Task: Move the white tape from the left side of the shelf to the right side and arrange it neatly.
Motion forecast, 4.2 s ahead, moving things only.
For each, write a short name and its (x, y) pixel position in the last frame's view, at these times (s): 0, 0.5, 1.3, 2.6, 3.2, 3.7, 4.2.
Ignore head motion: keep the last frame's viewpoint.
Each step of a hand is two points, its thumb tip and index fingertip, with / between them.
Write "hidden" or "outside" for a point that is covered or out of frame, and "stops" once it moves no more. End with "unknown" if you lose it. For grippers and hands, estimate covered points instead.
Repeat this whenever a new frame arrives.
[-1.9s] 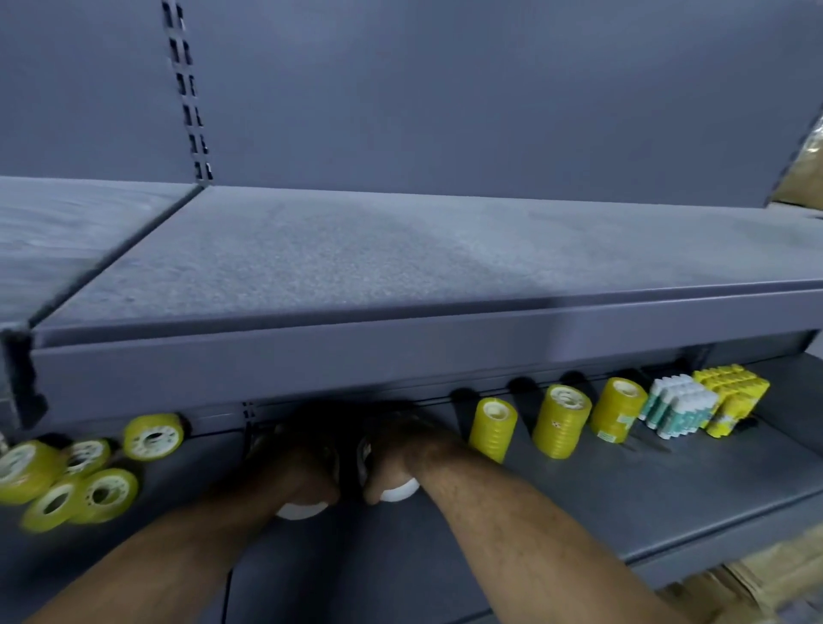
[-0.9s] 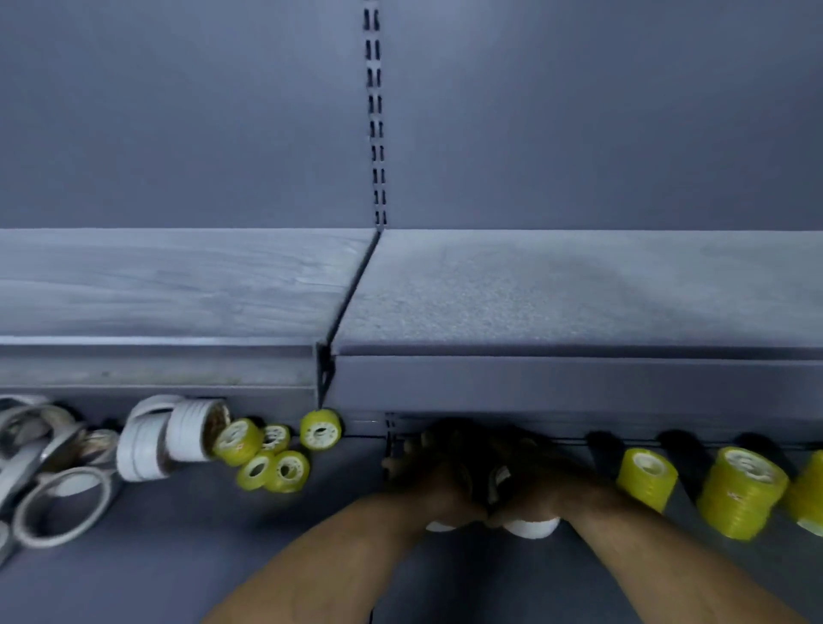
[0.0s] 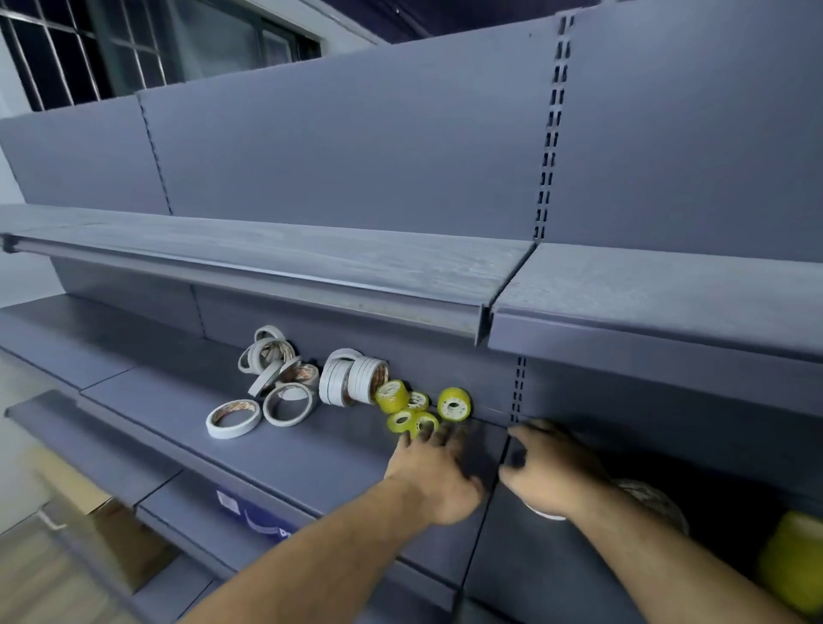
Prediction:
thin white tape roll: (234, 416) (234, 416) (233, 414) (233, 409) (248, 399) (320, 428) (473, 495)
thin white tape roll: (289, 404) (289, 404) (285, 398) (286, 415) (293, 416) (382, 460) (567, 562)
left hand: (482, 476)/(462, 419) (286, 459)/(290, 406) (221, 432)/(229, 422) (211, 414)/(211, 415) (226, 410)/(226, 411) (305, 446)/(299, 450) (454, 519)/(456, 525)
right hand: (502, 463)/(508, 441) (306, 453)/(327, 428) (242, 425)/(249, 416) (261, 421)/(260, 417) (260, 426)/(258, 418) (342, 483)/(345, 469) (539, 615)/(541, 602)

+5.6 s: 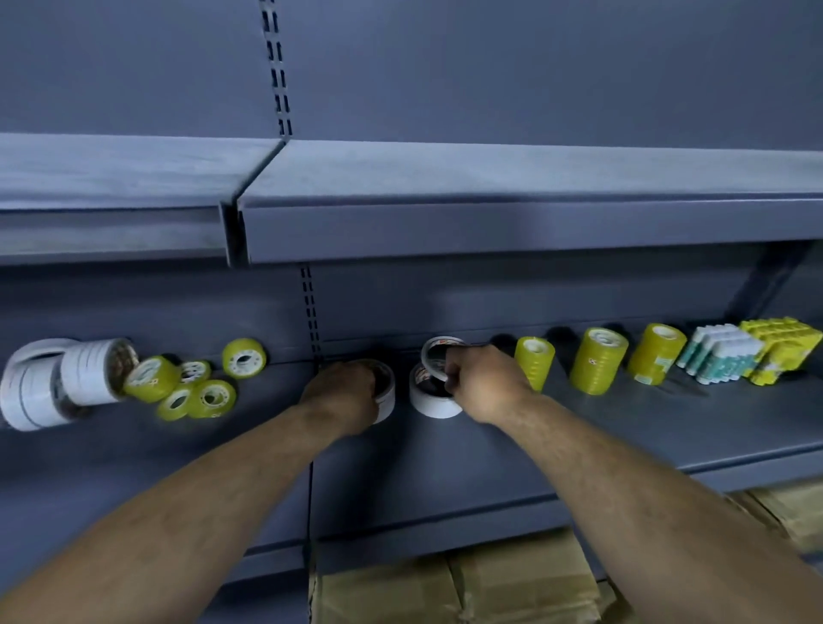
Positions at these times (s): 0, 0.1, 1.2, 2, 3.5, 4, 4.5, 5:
thin white tape roll: (446, 358) (444, 358) (434, 377) stops
small yellow tape roll: (177, 403) (177, 403) (177, 403) (177, 403) (177, 403) (171, 405) (157, 384) (169, 381)
small yellow tape roll: (213, 396) (213, 396) (213, 396) (213, 396) (210, 398) (231, 389) (224, 383) (210, 374)
left hand: (367, 402)/(366, 394) (363, 406)/(365, 403) (363, 408)/(367, 389) (368, 406)/(368, 387) (186, 399)/(187, 389) (168, 418)/(163, 381) (166, 413)/(169, 372) (174, 410)/(171, 358)
right hand: (460, 381)/(451, 375) (457, 380)/(449, 375) (442, 404)/(436, 393) (455, 407)/(444, 390) (183, 424)/(204, 369) (213, 408)/(219, 376) (220, 406)/(203, 368) (206, 406)/(184, 362)

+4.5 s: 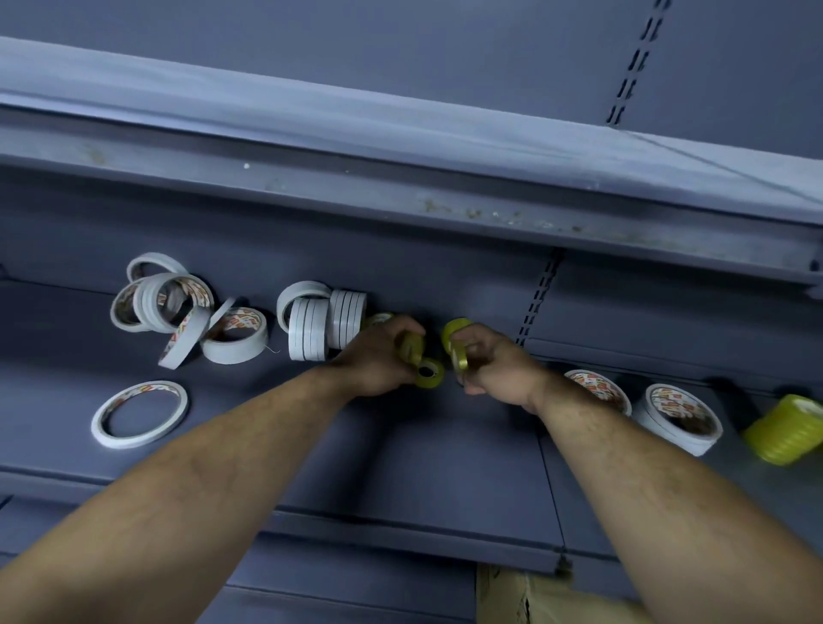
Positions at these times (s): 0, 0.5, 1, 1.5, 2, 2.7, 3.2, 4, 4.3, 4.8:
small yellow tape roll: (411, 349) (431, 351) (428, 344) (446, 350) (590, 403) (816, 430) outside (811, 404) stops
small yellow tape roll: (459, 362) (468, 354) (490, 342) (503, 363) (653, 429) outside outside outside stops
left hand: (423, 380)/(425, 341) (439, 381)/(439, 329) (440, 376)/(440, 330) (449, 379)/(454, 327) (597, 436)/(600, 401) outside/(821, 409) outside outside/(816, 391) outside outside
right hand: (463, 384)/(448, 342) (468, 384)/(460, 338) (502, 335)/(467, 335) (484, 393)/(489, 342) (627, 456)/(645, 414) outside outside outside stops

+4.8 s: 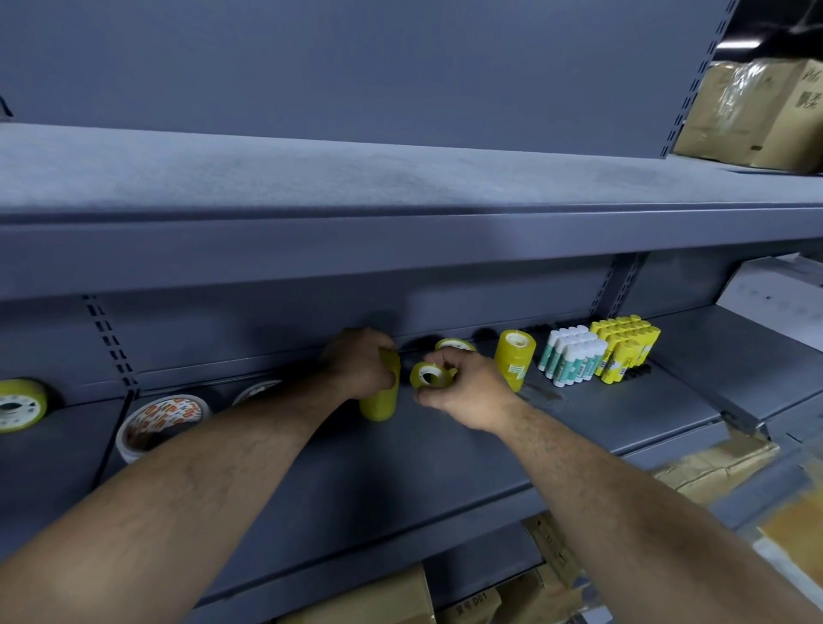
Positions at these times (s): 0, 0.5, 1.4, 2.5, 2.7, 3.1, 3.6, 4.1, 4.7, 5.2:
small yellow tape roll: (431, 376) (419, 358) (377, 351) (372, 349) (372, 349) (379, 353) stops
left hand: (390, 379)/(397, 345) (377, 377)/(367, 313) (304, 380)/(304, 313) (312, 391)/(314, 323) (308, 388)/(314, 323) (309, 384)/(312, 320) (246, 398)/(217, 350) outside outside outside
right hand: (412, 392)/(422, 359) (404, 376)/(414, 338) (366, 367)/(375, 342) (366, 378)/(359, 359) (367, 379)/(359, 362) (356, 389)/(354, 335) (269, 391)/(270, 362) outside outside outside

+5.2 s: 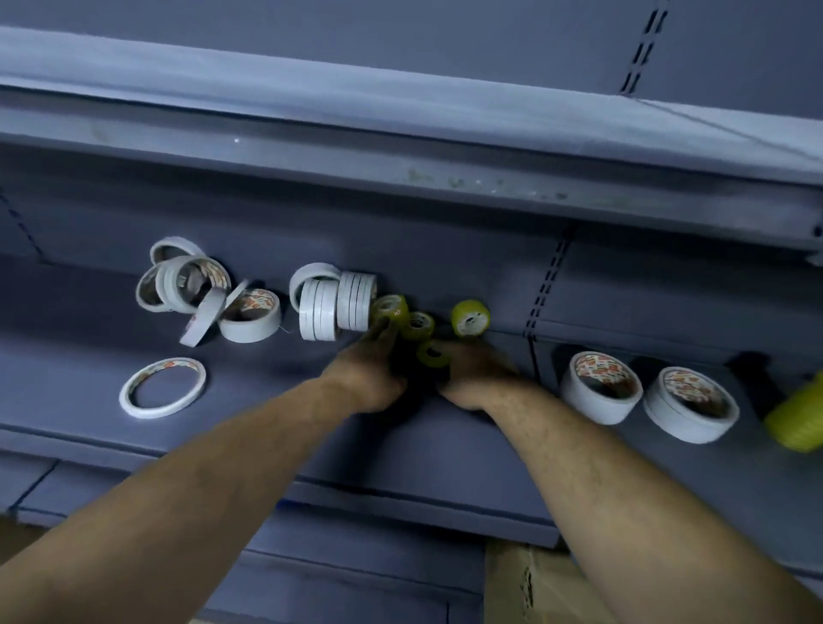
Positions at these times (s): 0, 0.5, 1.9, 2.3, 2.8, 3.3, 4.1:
small yellow tape roll: (388, 308) (393, 322) (404, 317) (481, 349) (717, 445) outside (760, 358)
small yellow tape roll: (435, 352) (433, 353) (462, 330) (544, 373) outside outside outside
left hand: (403, 375)/(398, 315) (393, 334)/(397, 327) (404, 336)/(407, 295) (485, 368)/(493, 317) (751, 486)/(767, 424) outside outside
right hand: (432, 380)/(420, 353) (436, 374)/(427, 344) (445, 348)/(462, 303) (532, 393)/(544, 357) outside outside outside

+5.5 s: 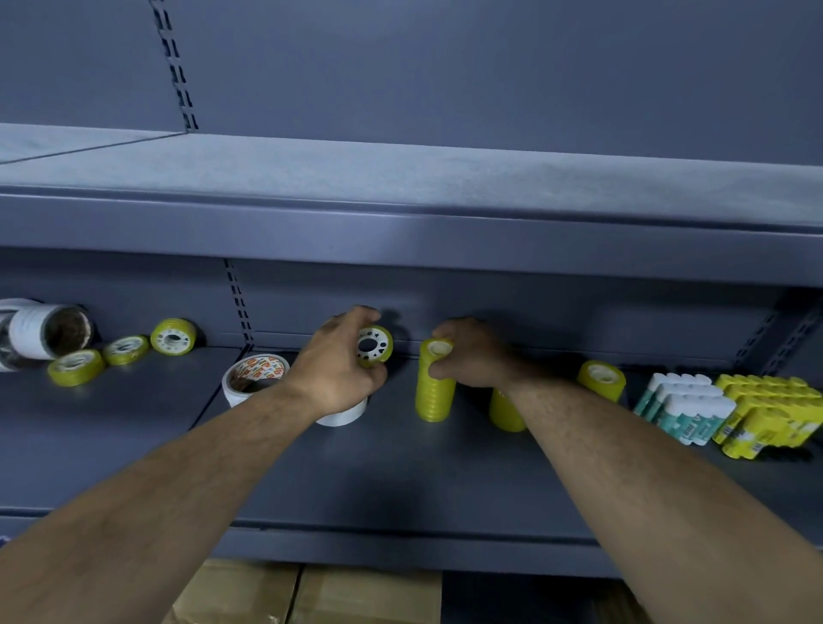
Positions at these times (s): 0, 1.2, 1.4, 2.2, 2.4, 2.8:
small yellow tape roll: (373, 345) (446, 332) (504, 339) (527, 362) stops
left hand: (380, 365)/(376, 312) (453, 357)/(450, 303) (515, 364)/(516, 311) (536, 386)/(550, 361) (530, 384)/(544, 366) (531, 389)/(550, 370)
right hand: (434, 370)/(435, 343) (501, 341)/(495, 317) (581, 360)/(559, 347) (635, 371)/(606, 365) (634, 371)/(604, 365) (640, 380)/(610, 373)

